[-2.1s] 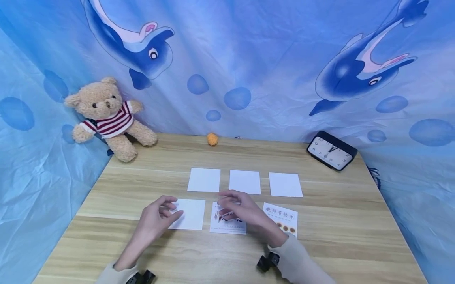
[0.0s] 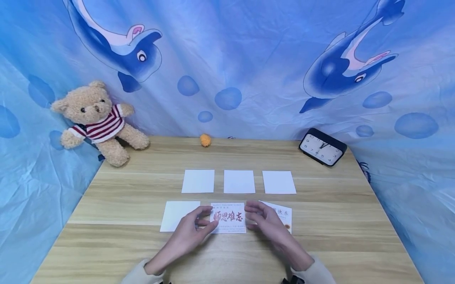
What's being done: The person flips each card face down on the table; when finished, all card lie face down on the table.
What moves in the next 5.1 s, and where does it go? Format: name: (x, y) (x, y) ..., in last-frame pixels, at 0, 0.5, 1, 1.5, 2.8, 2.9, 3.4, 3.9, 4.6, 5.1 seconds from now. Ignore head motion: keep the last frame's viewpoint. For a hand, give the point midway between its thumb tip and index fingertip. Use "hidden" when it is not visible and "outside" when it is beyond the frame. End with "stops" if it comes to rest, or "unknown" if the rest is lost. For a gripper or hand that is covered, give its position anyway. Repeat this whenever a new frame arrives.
right hand: (243, 211) (244, 211) (237, 212) (240, 210) (237, 211) (238, 210) (234, 206) (221, 211) (223, 211) (236, 208)

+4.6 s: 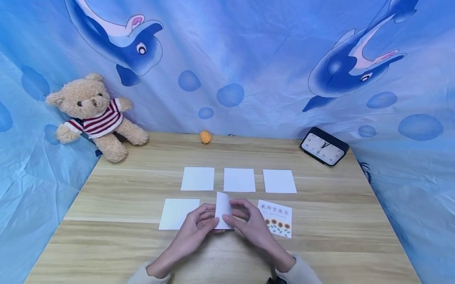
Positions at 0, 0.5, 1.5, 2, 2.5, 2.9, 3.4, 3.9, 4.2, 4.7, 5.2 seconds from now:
left hand: (216, 216) (208, 210) (207, 213) (208, 214) (209, 212) (213, 210) (239, 213) (255, 215) (258, 216) (260, 218) (261, 219)
right hand: (223, 210) (236, 207) (241, 211) (242, 212) (242, 209) (253, 209) (274, 210) (288, 218) (292, 219) (292, 222) (295, 221)

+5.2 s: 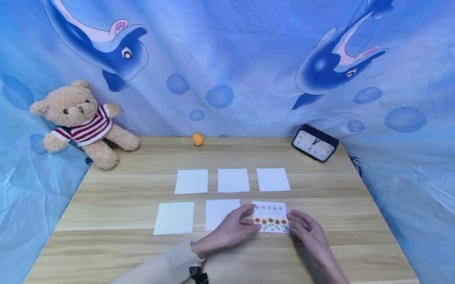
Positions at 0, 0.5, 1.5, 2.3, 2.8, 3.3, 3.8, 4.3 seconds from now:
left hand: (255, 218) (255, 219) (266, 222) (268, 219) (259, 215) (252, 207) stops
right hand: (289, 218) (288, 217) (284, 209) (268, 217) (272, 210) (278, 213) (282, 213) (282, 214)

